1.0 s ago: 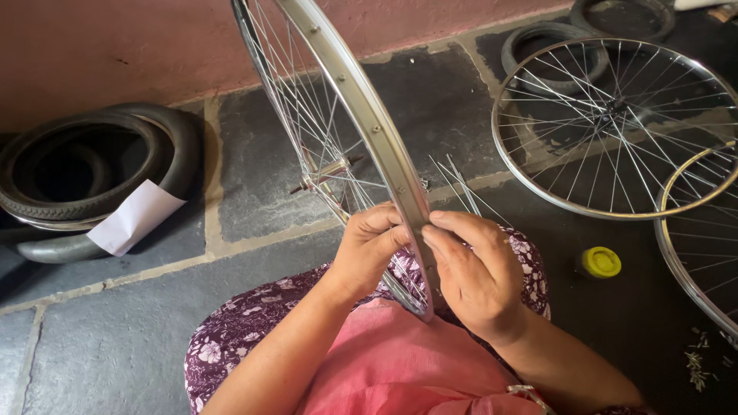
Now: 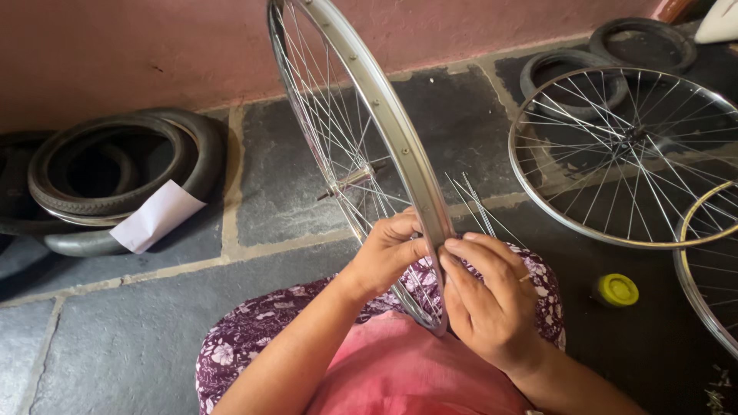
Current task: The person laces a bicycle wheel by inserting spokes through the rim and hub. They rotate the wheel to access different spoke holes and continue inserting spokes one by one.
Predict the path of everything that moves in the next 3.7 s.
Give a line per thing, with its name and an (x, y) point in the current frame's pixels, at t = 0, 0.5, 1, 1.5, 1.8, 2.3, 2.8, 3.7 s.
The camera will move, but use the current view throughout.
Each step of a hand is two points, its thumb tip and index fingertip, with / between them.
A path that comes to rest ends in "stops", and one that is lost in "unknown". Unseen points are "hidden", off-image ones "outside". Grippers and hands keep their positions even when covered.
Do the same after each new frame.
silver spoked bicycle wheel: (357, 171) (352, 174) (355, 172) (356, 170) (356, 170) (348, 163) (283, 163) (298, 165)
left hand: (434, 246)/(444, 237) (425, 248)/(437, 255) (428, 246)/(442, 257) (427, 246)/(441, 247) (428, 249)/(440, 243) (363, 233)/(388, 193) (212, 246)/(180, 180) (204, 252)/(185, 188)
right hand: (452, 270)/(447, 253) (447, 294)/(454, 270) (428, 313)/(465, 276) (426, 310)/(457, 275) (425, 311)/(456, 272) (389, 309)/(427, 248) (353, 353)/(336, 317) (340, 242)/(320, 214)

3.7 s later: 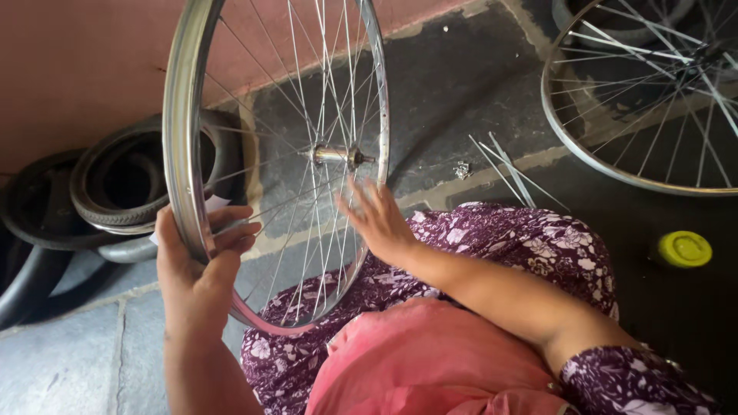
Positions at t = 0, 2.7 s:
silver spoked bicycle wheel: (306, 153) (285, 118)
right hand: (365, 221)/(340, 196) (355, 269)/(348, 233)

